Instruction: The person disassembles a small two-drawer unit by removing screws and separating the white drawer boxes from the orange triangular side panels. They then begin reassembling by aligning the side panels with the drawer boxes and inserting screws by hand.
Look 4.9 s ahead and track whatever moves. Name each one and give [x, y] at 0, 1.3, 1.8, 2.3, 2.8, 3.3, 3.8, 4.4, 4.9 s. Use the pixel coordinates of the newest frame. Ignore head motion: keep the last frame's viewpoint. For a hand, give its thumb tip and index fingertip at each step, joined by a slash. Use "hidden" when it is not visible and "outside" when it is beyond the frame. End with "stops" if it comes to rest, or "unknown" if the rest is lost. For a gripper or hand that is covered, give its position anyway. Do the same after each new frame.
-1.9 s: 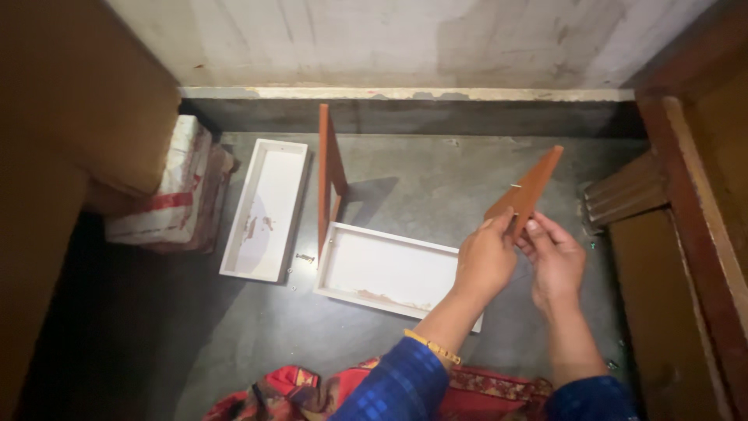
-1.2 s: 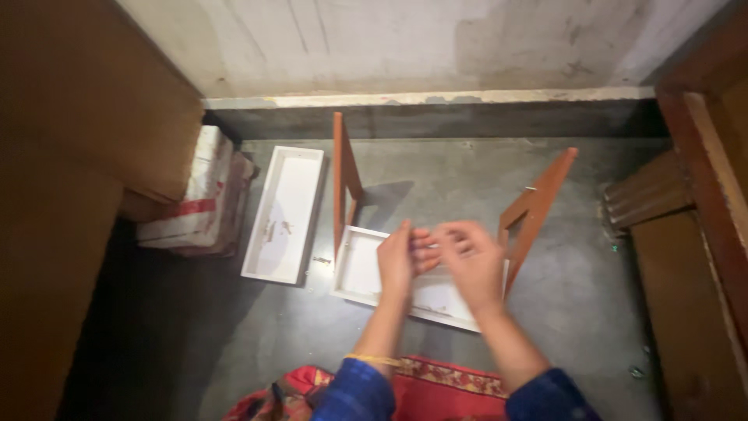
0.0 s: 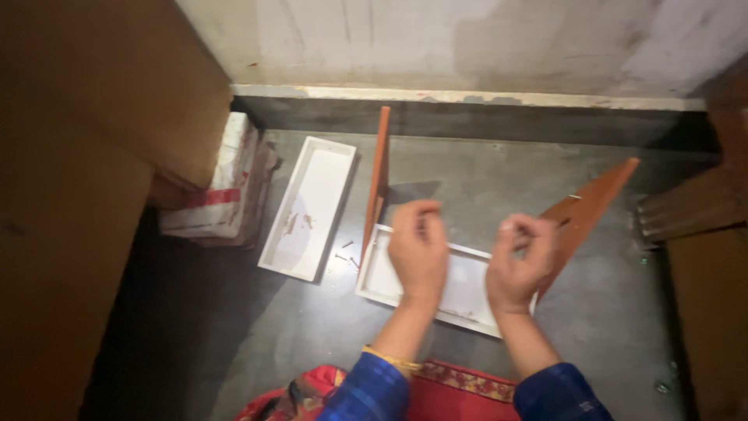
small metal screw: [575, 196] [516, 218] hidden hidden hidden hidden hidden hidden hidden
left hand: [429, 215]/[433, 207] [487, 230]/[494, 237] [345, 251]/[357, 258] [331, 260]/[328, 257] [369, 252]/[361, 238] [368, 259]/[358, 244] [365, 281]/[361, 241] stops
right hand: [508, 225]/[513, 221] [529, 224]/[530, 222] [356, 258]/[358, 251] [378, 252]/[378, 245] [387, 247]/[385, 245] [380, 246]/[377, 245] [379, 247]/[378, 242] [387, 258]/[386, 241] [392, 258]/[389, 241]

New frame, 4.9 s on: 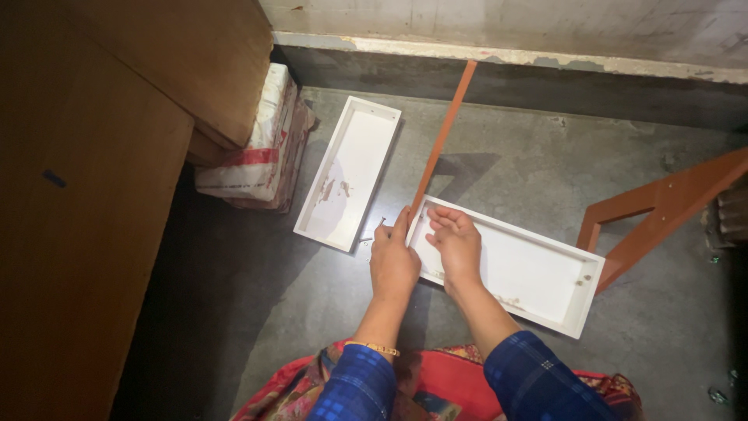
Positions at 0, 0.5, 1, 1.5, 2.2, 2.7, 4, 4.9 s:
orange triangular side panel: [439, 152] [439, 153] [439, 153] [438, 151] [439, 153] [442, 154] [557, 175] [557, 175]
orange triangular side panel: [646, 215] [646, 215] [646, 215] [646, 215] [646, 215] [646, 215] [647, 212] [612, 201]
left hand: [404, 251]/[407, 208] [404, 251]/[407, 208] [402, 250]/[407, 208] [404, 250]/[407, 208] [406, 251]/[407, 208] [415, 243]/[403, 206] [605, 283]/[600, 274] [589, 259]/[575, 265]
right hand: [439, 230]/[436, 212] [438, 226]/[436, 210] [437, 225]/[434, 208] [438, 227]/[435, 214] [443, 219]/[434, 219] [432, 232]/[424, 220] [612, 296]/[609, 287] [584, 287]/[596, 271]

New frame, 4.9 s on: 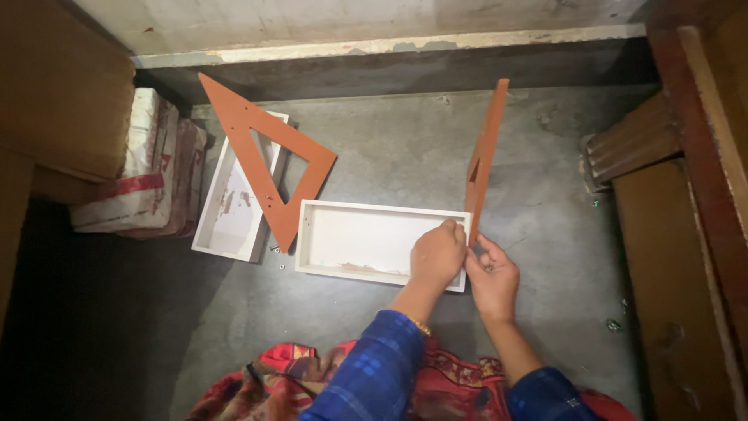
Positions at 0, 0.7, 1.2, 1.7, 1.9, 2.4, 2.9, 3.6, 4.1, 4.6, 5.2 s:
left hand: [459, 225]/[455, 233] [460, 231]/[459, 235] [449, 223]/[458, 233] [447, 224]/[459, 239] [446, 223]/[456, 243] [453, 234]/[455, 228] [461, 241]/[457, 233] [431, 228]/[443, 239] [461, 242]/[455, 239] [460, 236]/[454, 244] [461, 243]/[457, 238]
right hand: [466, 252]/[477, 235] [467, 252]/[479, 234] [467, 252]/[479, 235] [466, 252]/[478, 236] [467, 253]/[478, 235] [466, 252]/[479, 235] [465, 251]/[477, 234] [484, 247]/[485, 237] [475, 254]/[477, 244] stops

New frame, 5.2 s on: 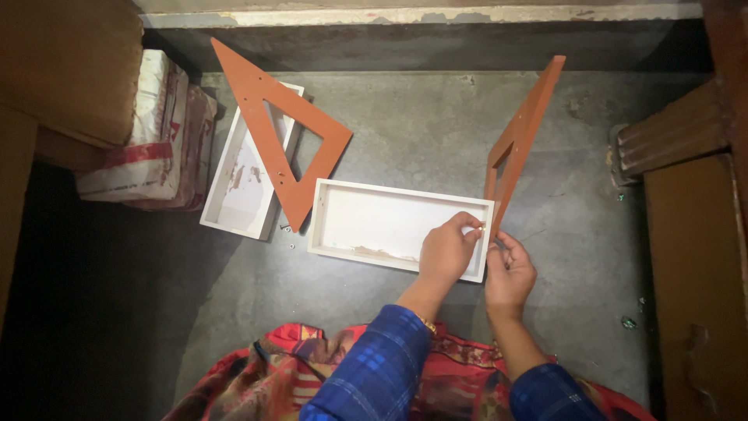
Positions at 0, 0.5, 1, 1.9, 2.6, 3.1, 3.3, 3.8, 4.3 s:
left hand: [480, 231]/[475, 226] [473, 217]/[473, 241] [478, 230]/[473, 227] [480, 234]/[473, 230] [479, 229]/[468, 231] [472, 218]/[468, 235] [473, 238]/[466, 225] [478, 229]/[467, 233] [472, 223]/[467, 237]

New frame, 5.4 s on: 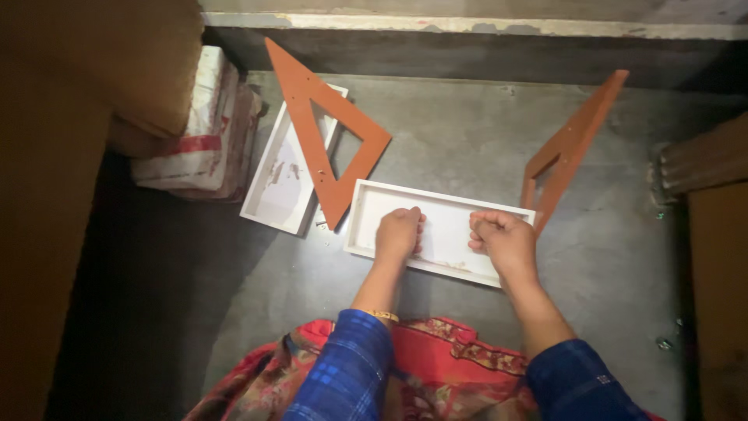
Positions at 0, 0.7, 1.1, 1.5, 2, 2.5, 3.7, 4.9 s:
white drawer box: [441, 232] [441, 232] [441, 232] [441, 232] [441, 232] [441, 232] [441, 232] [462, 229]
orange triangular side panel: [328, 132] [328, 132] [328, 132] [328, 132] [328, 132] [328, 132] [318, 136] [347, 139]
orange triangular side panel: [563, 158] [563, 158] [563, 158] [563, 158] [563, 158] [563, 158] [563, 158] [587, 158]
small metal screw: [320, 173] [320, 173] [320, 173] [320, 173] [320, 173] [320, 173] [336, 202] hidden
left hand: [418, 211]/[423, 223] [336, 219]/[345, 226] [302, 238]/[319, 236] [297, 233]/[314, 230] [304, 224]/[319, 222] [305, 235]/[313, 233] [333, 201]/[327, 186] [517, 284]/[524, 273]
right hand: [476, 223]/[473, 219] [425, 254]/[418, 253] [415, 252]/[418, 252] [406, 250]/[405, 248] [387, 251]/[385, 250] [346, 225]/[349, 228] [340, 207]/[336, 185] [586, 226]/[588, 218]

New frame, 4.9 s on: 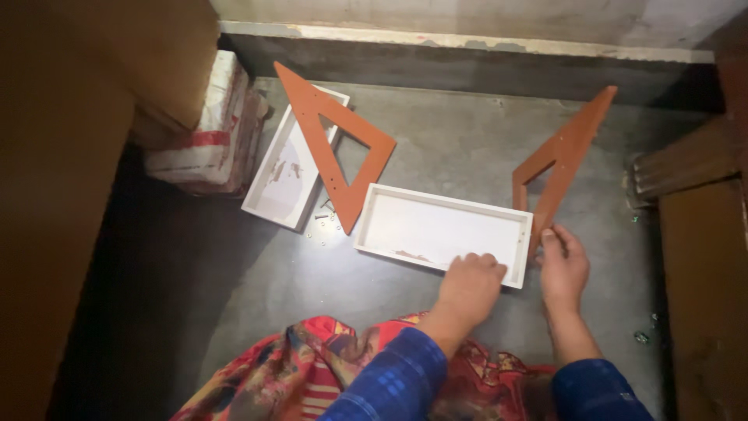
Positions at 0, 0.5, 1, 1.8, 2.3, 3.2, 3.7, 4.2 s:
white drawer box: [443, 234] [429, 223] [392, 214] [243, 234] [260, 194] stops
orange triangular side panel: [555, 171] [545, 165] [540, 171] [538, 165] [531, 165] [477, 156] [471, 161] [443, 157]
small metal screw: hidden hidden [505, 229] [505, 229] [505, 229] [455, 226] [463, 229] [449, 223]
left hand: [492, 284]/[499, 275] [469, 270]/[472, 271] [440, 259]/[442, 260] [307, 215]/[309, 195] [310, 174]/[315, 151] [456, 238]/[453, 222] [455, 239]/[449, 217] [440, 233]/[435, 215]
right hand: [554, 231]/[556, 225] [519, 229]/[524, 218] [520, 228]/[528, 222] [510, 224]/[520, 217] [505, 225]/[517, 219] [455, 229]/[470, 216] [461, 235]/[463, 218] [451, 227]/[450, 216]

